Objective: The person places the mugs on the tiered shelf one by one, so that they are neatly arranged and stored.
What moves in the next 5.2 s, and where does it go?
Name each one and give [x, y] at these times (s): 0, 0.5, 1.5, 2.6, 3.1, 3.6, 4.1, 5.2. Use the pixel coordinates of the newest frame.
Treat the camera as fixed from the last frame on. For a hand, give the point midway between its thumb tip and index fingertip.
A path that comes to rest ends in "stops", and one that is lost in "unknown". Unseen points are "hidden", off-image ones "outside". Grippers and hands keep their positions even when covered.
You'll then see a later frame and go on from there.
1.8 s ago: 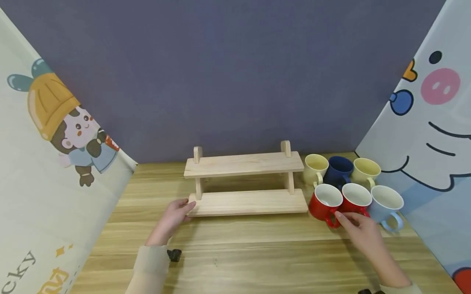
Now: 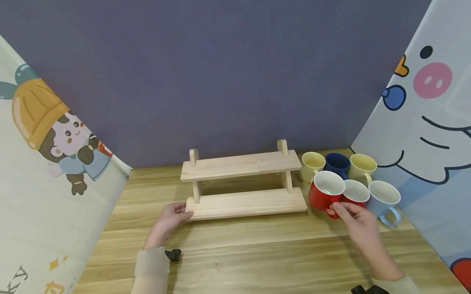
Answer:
red mug: [326, 191] [306, 176] [231, 155] [205, 155] stops
right hand: [338, 206] [315, 192] [232, 169] [200, 168] [204, 168] [218, 172] [246, 177] [351, 192]

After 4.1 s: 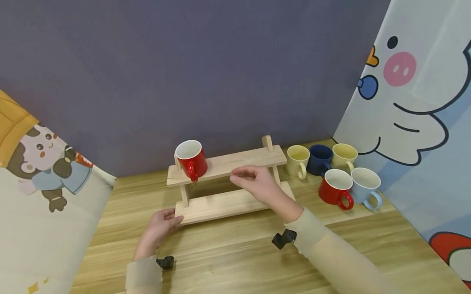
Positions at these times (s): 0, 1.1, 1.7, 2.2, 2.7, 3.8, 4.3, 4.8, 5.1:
red mug: [335, 187] [335, 187] [335, 187] [335, 187] [336, 187] [332, 184] [322, 172] [294, 163] [275, 160]
right hand: [232, 176] [335, 181] [358, 192] [354, 199] [350, 198] [344, 196] [335, 186] [307, 175] [285, 170]

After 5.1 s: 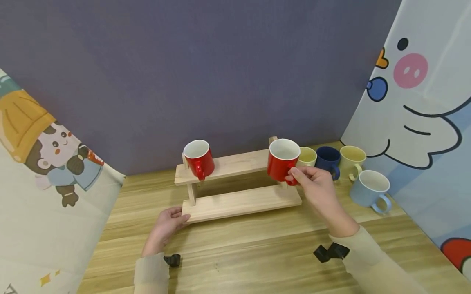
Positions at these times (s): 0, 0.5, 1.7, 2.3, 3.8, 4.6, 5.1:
red mug: [283, 160] [257, 154] [228, 152] stops
right hand: [292, 171] [262, 163] [228, 163] [231, 165] [296, 160] [339, 166] [375, 175]

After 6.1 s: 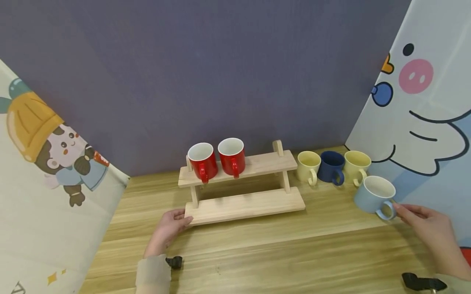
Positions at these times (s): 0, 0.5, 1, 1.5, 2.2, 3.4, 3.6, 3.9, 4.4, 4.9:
light blue mug: [375, 194] [374, 194] [373, 194] [373, 195] [369, 191] [307, 158] [292, 151] [275, 148] [263, 150] [263, 150]
right hand: [406, 208] [390, 209] [387, 210] [386, 211] [382, 208] [318, 173] [302, 165] [281, 159] [267, 160] [266, 160]

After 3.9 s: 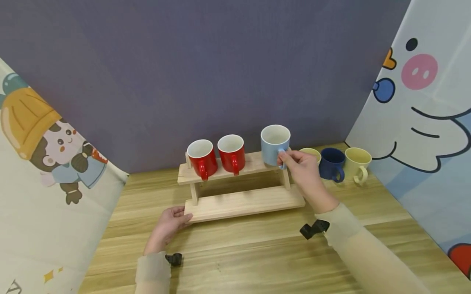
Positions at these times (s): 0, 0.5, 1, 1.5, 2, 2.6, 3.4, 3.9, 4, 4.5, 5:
light blue mug: [275, 145] [263, 147] stops
right hand: [282, 155] [267, 157] [266, 157] [272, 159] [295, 160] [319, 163] [322, 170] [316, 170] stops

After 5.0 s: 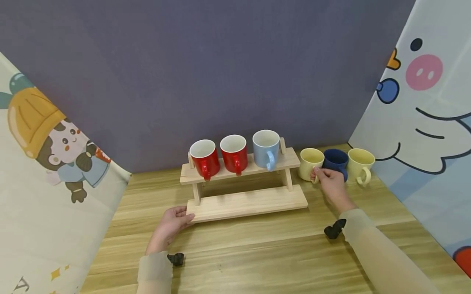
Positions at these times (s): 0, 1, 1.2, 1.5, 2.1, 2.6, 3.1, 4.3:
yellow mug: [311, 163] [318, 166] [314, 171] [306, 177] [272, 194] [241, 199] [223, 198] [211, 199]
right hand: [317, 170] [326, 177] [323, 183] [314, 192] [279, 210] [245, 216] [224, 215] [207, 217]

